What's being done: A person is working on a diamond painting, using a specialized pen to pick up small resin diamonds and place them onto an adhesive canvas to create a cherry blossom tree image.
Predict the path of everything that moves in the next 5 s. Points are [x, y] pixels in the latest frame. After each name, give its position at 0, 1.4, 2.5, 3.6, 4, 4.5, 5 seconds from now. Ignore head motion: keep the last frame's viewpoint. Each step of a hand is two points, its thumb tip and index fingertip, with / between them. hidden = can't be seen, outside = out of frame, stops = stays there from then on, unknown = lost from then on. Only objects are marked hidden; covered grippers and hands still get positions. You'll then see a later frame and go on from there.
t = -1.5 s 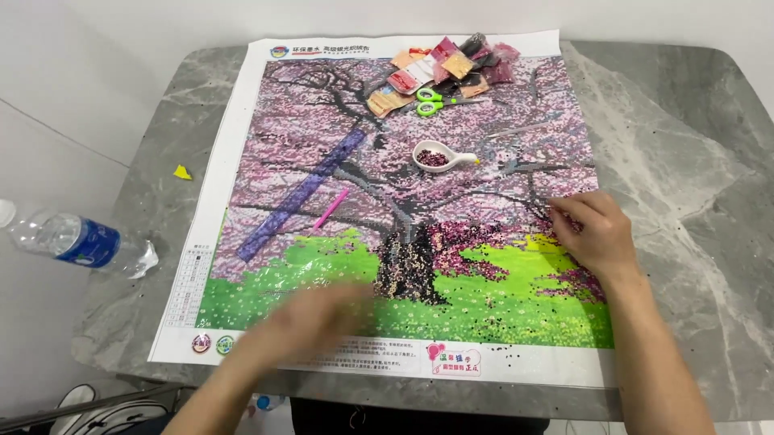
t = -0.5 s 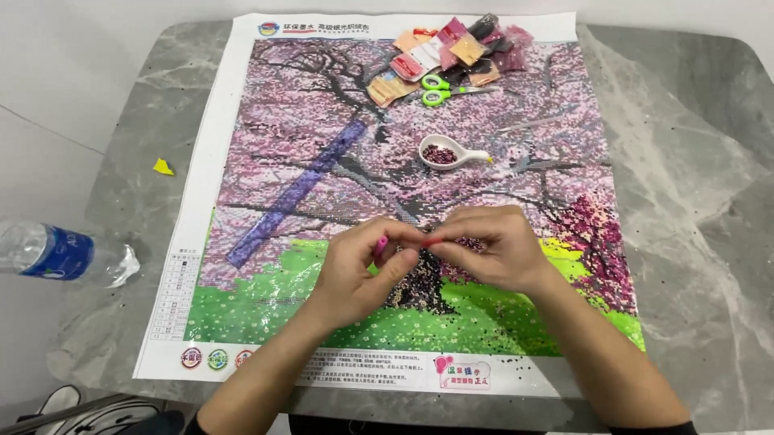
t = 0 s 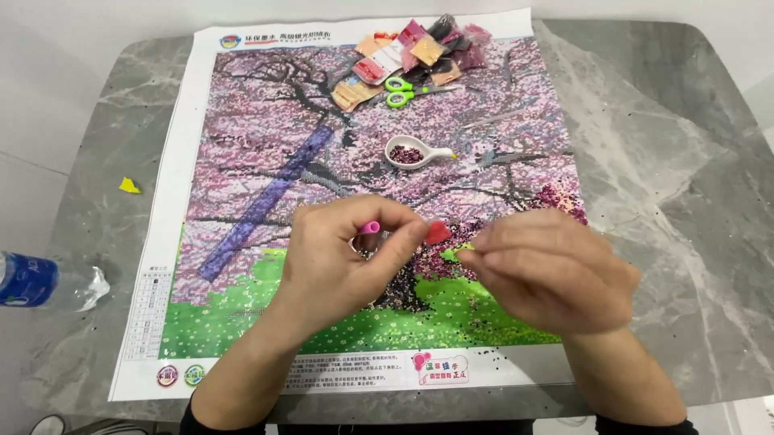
pink diamond painting pen: [370, 230] [384, 258] [383, 317] [403, 299] [411, 293] [389, 258] [400, 237]
small red wax square: [437, 232] [458, 258] [476, 248] [485, 234] [491, 239] [496, 240] [494, 247]
left hand: [424, 228]/[430, 232] [443, 259]/[449, 260] [382, 375]/[417, 324] [369, 360]/[459, 304] [429, 306]/[445, 289] [415, 261]/[420, 242] [406, 237]/[416, 221]
right hand: [456, 260]/[481, 260] [448, 265]/[486, 272] [488, 259]/[524, 224] [494, 249]/[536, 219] [494, 253]/[540, 224] [497, 258]/[545, 222] [498, 262]/[544, 224]

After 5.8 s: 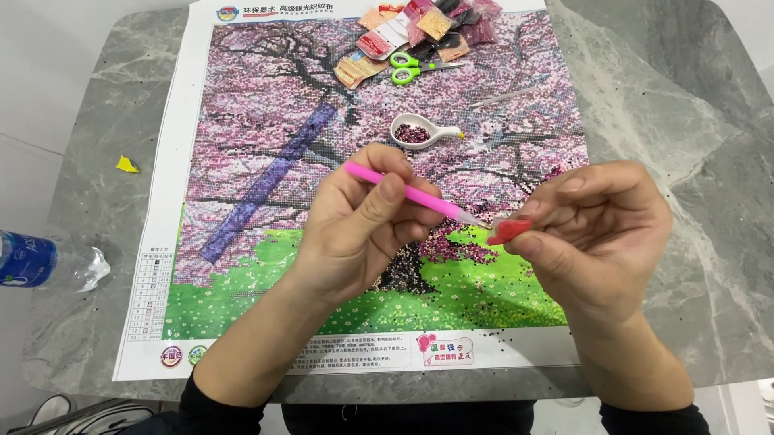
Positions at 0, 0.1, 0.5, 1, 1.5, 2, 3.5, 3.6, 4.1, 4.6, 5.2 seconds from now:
pink diamond painting pen: [416, 196] [411, 195] [408, 195] [395, 195] [373, 192] [385, 225] [389, 216] [394, 212] [418, 208] [424, 205] [438, 173]
small red wax square: [510, 230] [510, 229] [508, 277] [436, 415] [451, 373] [492, 231] [486, 250] [487, 251] [488, 254] [478, 139] [459, 159]
left hand: [401, 184]/[408, 175] [396, 182]/[401, 171] [392, 179]/[395, 157] [382, 179]/[382, 160] [352, 168]/[356, 149] [386, 232]/[356, 196] [396, 216]/[395, 201] [397, 211]/[391, 194] [408, 194]/[415, 171] [409, 190]/[435, 162] [437, 169]/[442, 164]
right hand: [517, 245]/[566, 196] [516, 242]/[563, 194] [520, 279]/[581, 256] [467, 418]/[452, 422] [486, 378]/[468, 362] [497, 243]/[533, 191] [498, 258]/[537, 167] [498, 258]/[539, 168] [497, 259]/[538, 168] [482, 141]/[494, 108] [459, 159]/[452, 146]

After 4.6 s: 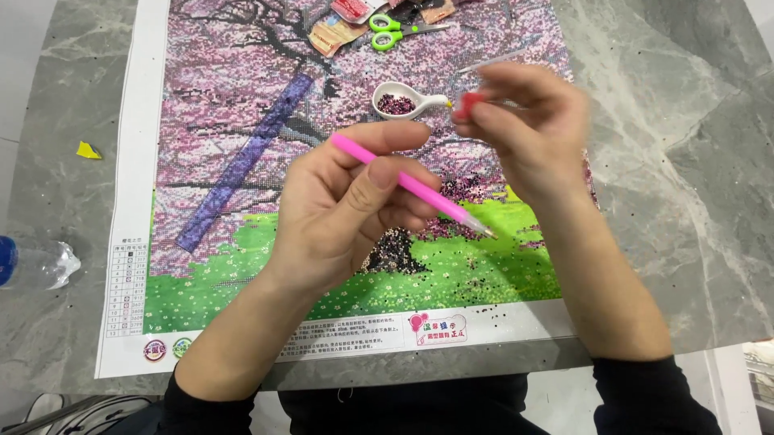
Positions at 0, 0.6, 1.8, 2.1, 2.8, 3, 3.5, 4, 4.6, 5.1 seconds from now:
pink diamond painting pen: [411, 185] [426, 147] [453, 182] [457, 190] [458, 192] [454, 182] [461, 195] [431, 197] [371, 130] [389, 165]
small red wax square: [469, 106] [449, 131] [446, 133] [445, 134] stops
left hand: [393, 168]/[421, 134] [425, 143]/[431, 136] [455, 193]/[465, 180] [459, 199]/[466, 188] [462, 201]/[467, 192] [460, 195]/[466, 181] [473, 208]/[483, 192] [451, 211]/[460, 192] [378, 143]/[381, 129] [389, 174]/[397, 166]
right hand: [474, 109]/[486, 70] [449, 131]/[442, 116] [447, 131]/[439, 121] [446, 131]/[439, 122] [445, 130]/[438, 123] [446, 132]/[438, 123] [444, 132]/[437, 128] stops

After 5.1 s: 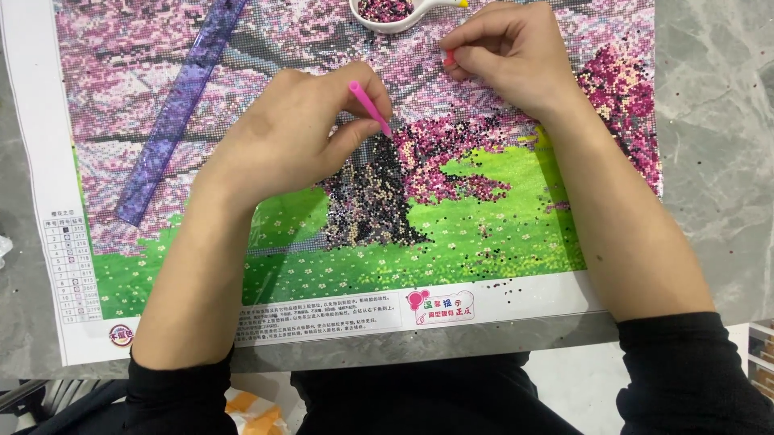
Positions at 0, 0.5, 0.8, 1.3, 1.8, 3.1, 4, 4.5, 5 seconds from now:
pink diamond painting pen: [373, 111] [363, 97] [355, 60] [371, 67] [383, 75] [396, 78] [394, 82] [411, 98] [427, 95]
left hand: [374, 125]/[384, 113] [369, 112]/[377, 100] [369, 81]/[374, 72] [384, 82]/[390, 72] [395, 89]/[401, 78] [405, 95]/[412, 84] [402, 101]/[410, 91] [418, 112]/[432, 103] [431, 113]/[435, 112]

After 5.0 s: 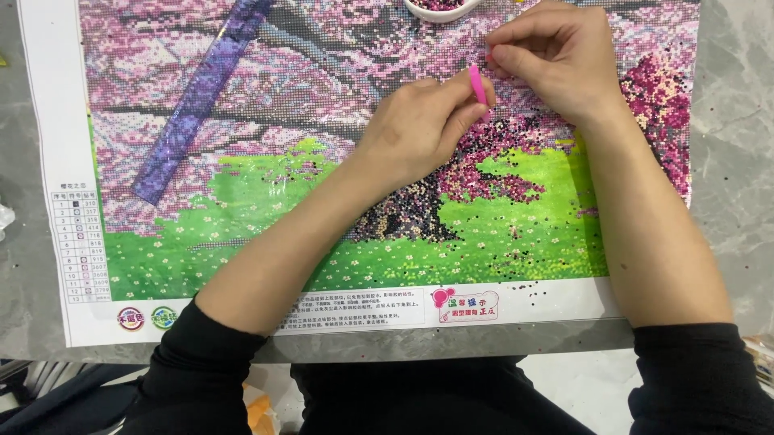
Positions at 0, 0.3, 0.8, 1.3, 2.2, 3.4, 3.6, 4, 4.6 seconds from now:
pink diamond painting pen: [479, 88] [481, 81] [479, 79] [462, 65] [441, 55] [442, 64] stops
small red wax square: [490, 54] [489, 55] [491, 56] [491, 56] [481, 70] [480, 70] [479, 70] [480, 70] [474, 79]
left hand: [483, 107]/[484, 106] [485, 102]/[481, 96] [487, 104]/[478, 95] [477, 80]/[473, 85] [454, 70]/[466, 53] [456, 75]/[464, 67] [457, 74]/[465, 68] [455, 75]/[461, 71] [462, 78]/[468, 66]
right hand: [490, 48]/[488, 35] [488, 50]/[486, 37] [491, 50]/[487, 38] [490, 51]/[487, 37] [480, 75]/[480, 58] [483, 68]/[478, 56] [483, 67]/[478, 55] [484, 65]/[479, 54] [478, 77]/[478, 63]

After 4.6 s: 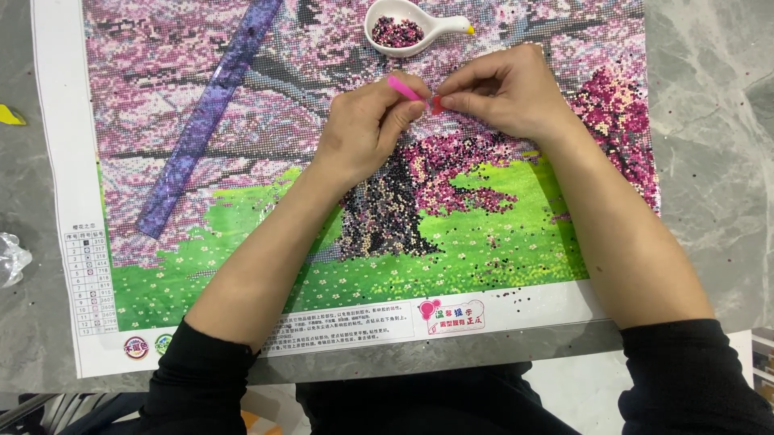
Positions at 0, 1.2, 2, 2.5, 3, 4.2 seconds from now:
pink diamond painting pen: [408, 92] [417, 99] stops
left hand: [422, 105]/[428, 95] [426, 110]/[435, 104] [429, 114]/[440, 105] [430, 113]/[436, 110] stops

